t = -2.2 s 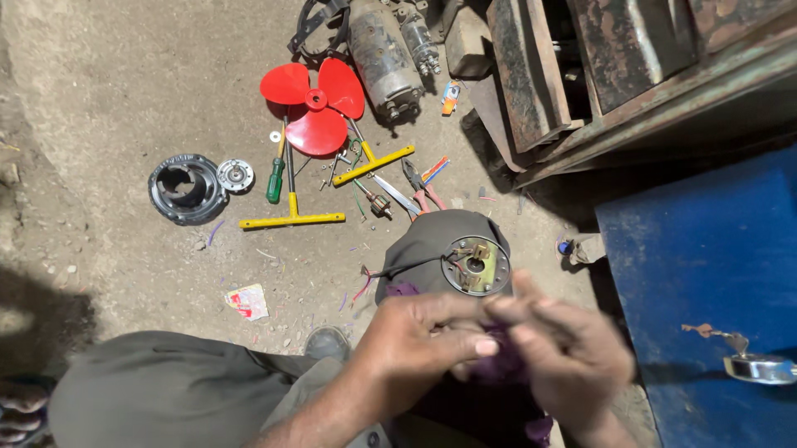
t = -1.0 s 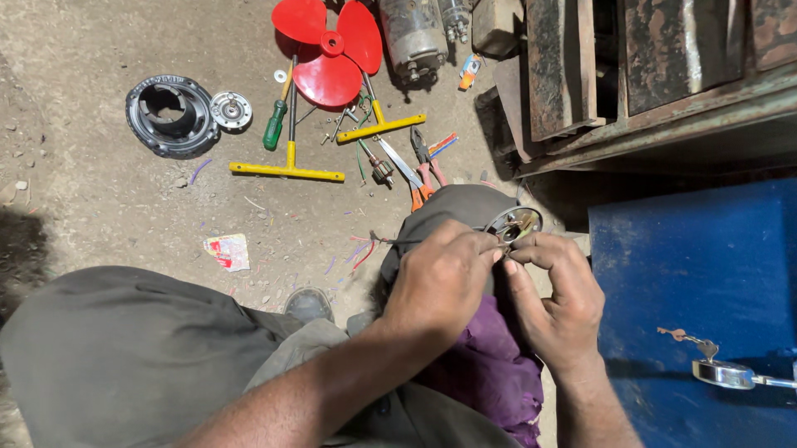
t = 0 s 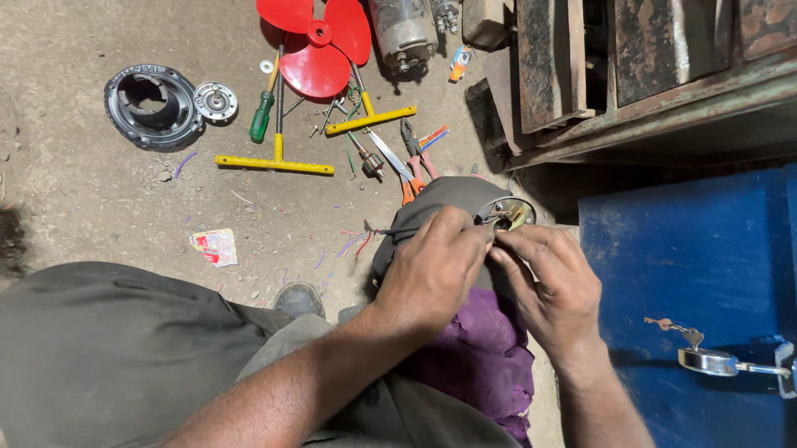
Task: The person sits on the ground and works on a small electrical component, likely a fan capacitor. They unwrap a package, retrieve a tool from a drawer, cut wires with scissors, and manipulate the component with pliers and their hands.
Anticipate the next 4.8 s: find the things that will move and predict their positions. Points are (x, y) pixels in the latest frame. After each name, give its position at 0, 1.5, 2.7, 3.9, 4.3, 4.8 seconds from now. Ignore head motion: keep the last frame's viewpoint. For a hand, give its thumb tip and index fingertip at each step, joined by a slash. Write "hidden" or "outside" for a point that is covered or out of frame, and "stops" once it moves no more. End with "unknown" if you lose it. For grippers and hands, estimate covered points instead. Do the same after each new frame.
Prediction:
round metal motor end plate with wires: (504, 220) (513, 211) (527, 216) (529, 214) (521, 206) (525, 208)
left hand: (485, 253)/(487, 234) (490, 240)/(496, 217) (506, 255)/(511, 228) (504, 252)/(509, 230) (499, 245)/(505, 225) (502, 251)/(509, 223)
right hand: (495, 253)/(504, 232) (511, 234)/(519, 222) (523, 241)/(535, 237) (536, 244)/(537, 240) (536, 239)/(541, 216) (511, 245)/(511, 235)

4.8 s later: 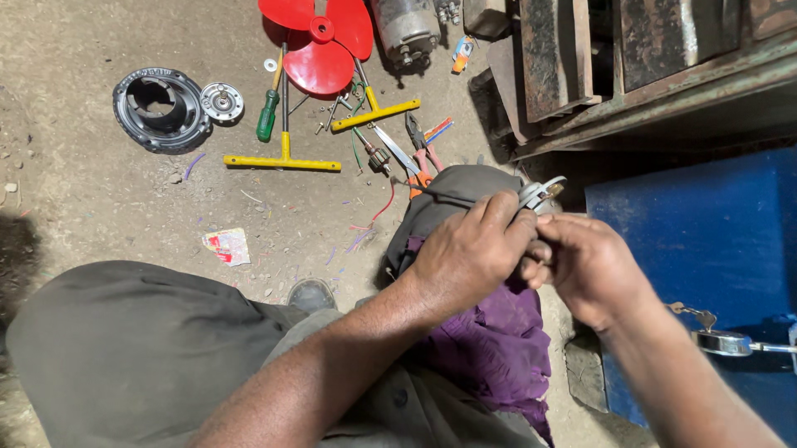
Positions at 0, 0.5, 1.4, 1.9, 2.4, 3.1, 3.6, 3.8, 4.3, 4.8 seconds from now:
round metal motor end plate with wires: (538, 197) (532, 193) (533, 194) (527, 189) (525, 189) (450, 186) (435, 178) (442, 178) (461, 173) (473, 173)
pliers with pink handles: (421, 146) (421, 146) (421, 146) (421, 146) (421, 146) (421, 146) (423, 152) (422, 149) (519, 165) (566, 193)
left hand: (516, 240)/(523, 212) (508, 228)/(519, 208) (516, 235)/(524, 210) (505, 227)/(514, 212) (513, 229)/(515, 211) (439, 217)/(441, 199) (428, 206)/(425, 191) (436, 203)/(433, 189) (457, 201)/(456, 184) (469, 199)/(467, 184)
right hand: (524, 233)/(523, 224) (537, 225)/(548, 215) (540, 224)/(548, 215) (542, 236)/(538, 215) (540, 230)/(540, 213) (469, 195)/(471, 190) (410, 171)/(427, 160) (408, 159)/(423, 154) (509, 213)/(509, 180) (522, 245)/(518, 239)

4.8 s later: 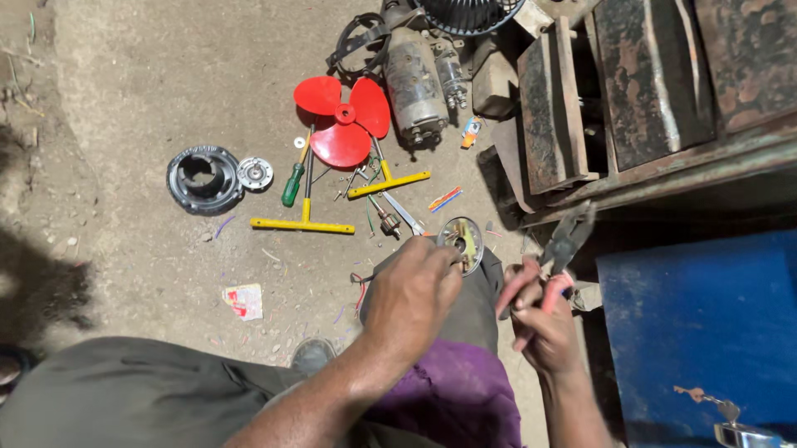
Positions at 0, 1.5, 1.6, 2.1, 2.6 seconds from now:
round metal motor end plate with wires: (460, 245) (482, 248) (484, 249) (484, 249) (475, 251)
pliers with pink handles: (552, 268) (563, 352) (573, 339) (556, 328) (547, 297)
left hand: (456, 269)/(455, 255) (473, 287)/(478, 264) (478, 287)/(480, 267) (478, 289)/(482, 264) (470, 276)/(471, 262)
right hand: (521, 315)/(518, 309) (574, 405)/(557, 370) (593, 389)/(588, 341) (593, 373)/(596, 342) (545, 339)/(537, 319)

